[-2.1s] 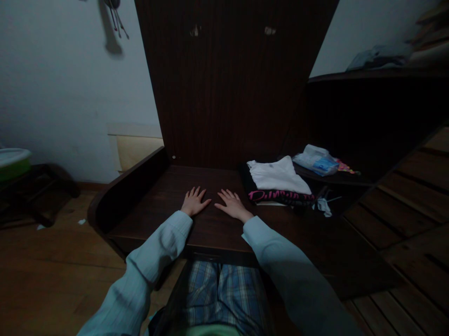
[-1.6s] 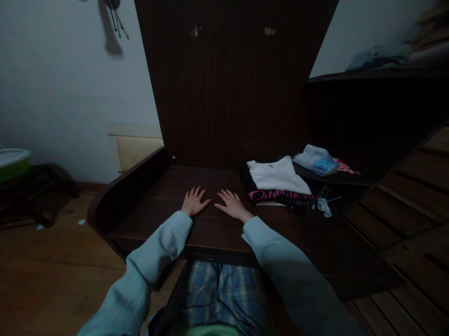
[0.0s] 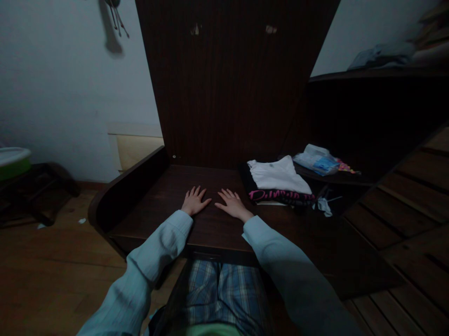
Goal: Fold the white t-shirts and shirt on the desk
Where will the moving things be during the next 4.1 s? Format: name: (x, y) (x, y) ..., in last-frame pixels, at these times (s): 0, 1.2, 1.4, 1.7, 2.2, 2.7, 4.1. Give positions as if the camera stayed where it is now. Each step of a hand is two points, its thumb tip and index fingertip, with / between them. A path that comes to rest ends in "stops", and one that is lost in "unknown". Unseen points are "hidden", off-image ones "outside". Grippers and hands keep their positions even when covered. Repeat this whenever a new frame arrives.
white t-shirt: (277, 175) (277, 175) (277, 175) (277, 175) (277, 175) (277, 175) (248, 185)

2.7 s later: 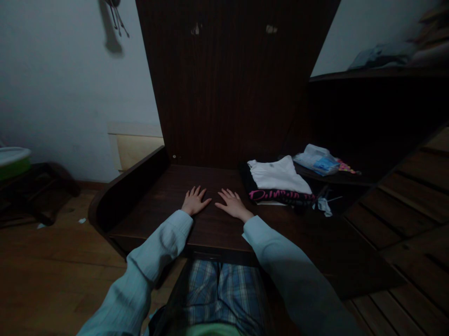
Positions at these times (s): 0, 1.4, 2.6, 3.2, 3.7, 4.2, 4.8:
white t-shirt: (277, 175) (249, 185) (222, 186) (218, 184) (214, 183) (211, 185) (204, 190)
left hand: (211, 199)/(206, 190) (203, 194)/(203, 186) (195, 194)/(198, 192) (176, 179)/(181, 173) (185, 186)/(182, 183) (192, 193)/(187, 188) (151, 189)/(148, 187)
right hand: (215, 204)/(218, 193) (223, 201)/(213, 201) (201, 198)/(207, 184) unknown

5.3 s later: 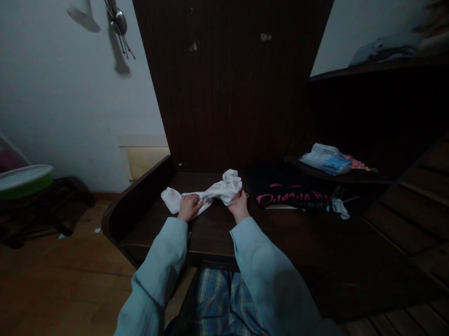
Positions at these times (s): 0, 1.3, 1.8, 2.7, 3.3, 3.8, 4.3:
white t-shirt: (212, 192) (209, 200) (208, 201) (220, 181) (226, 182) (247, 194) (246, 196)
left hand: (203, 205)/(201, 202) (191, 201)/(192, 196) (184, 197)/(187, 193) (206, 198)/(201, 197) (190, 193)/(190, 196) (191, 206)/(187, 209) (200, 206)/(199, 208)
right hand: (238, 185)/(232, 182) (244, 182)/(236, 183) (244, 183)/(239, 184) (258, 159)/(252, 159) (284, 149)/(276, 148) (295, 153)/(283, 155) (304, 159)/(297, 161)

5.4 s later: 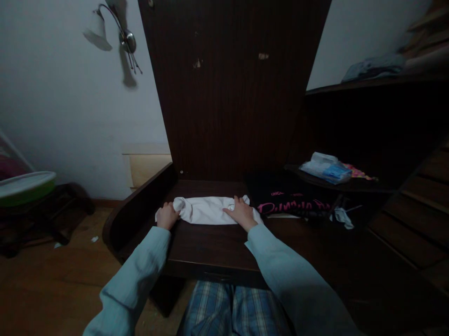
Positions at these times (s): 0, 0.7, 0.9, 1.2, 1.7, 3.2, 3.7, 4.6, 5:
white t-shirt: (209, 210) (168, 178) (173, 188) (179, 184) stops
black t-shirt with pink lettering: (289, 198) (289, 198) (289, 198) (289, 198) (287, 195) (250, 201) (251, 199) (248, 199) (248, 201)
left hand: (179, 208)/(174, 208) (161, 185)/(149, 170) (188, 205)/(183, 192) (198, 205)/(195, 198) (210, 204)/(209, 198) (206, 204)/(211, 202) (204, 205)/(207, 203) (206, 205)/(205, 206) unknown
right hand: (224, 209)/(234, 199) (210, 193)/(210, 185) (208, 214)/(207, 206) (216, 203)/(213, 195) (256, 196)/(258, 192) (231, 211)/(229, 208) stops

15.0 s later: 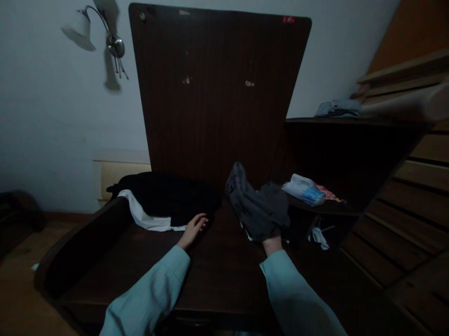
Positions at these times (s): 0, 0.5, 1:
gray t-shirt: (258, 205) (220, 230) (218, 224)
left hand: (204, 218)/(206, 215) (187, 210)/(209, 215) (187, 219)/(189, 212)

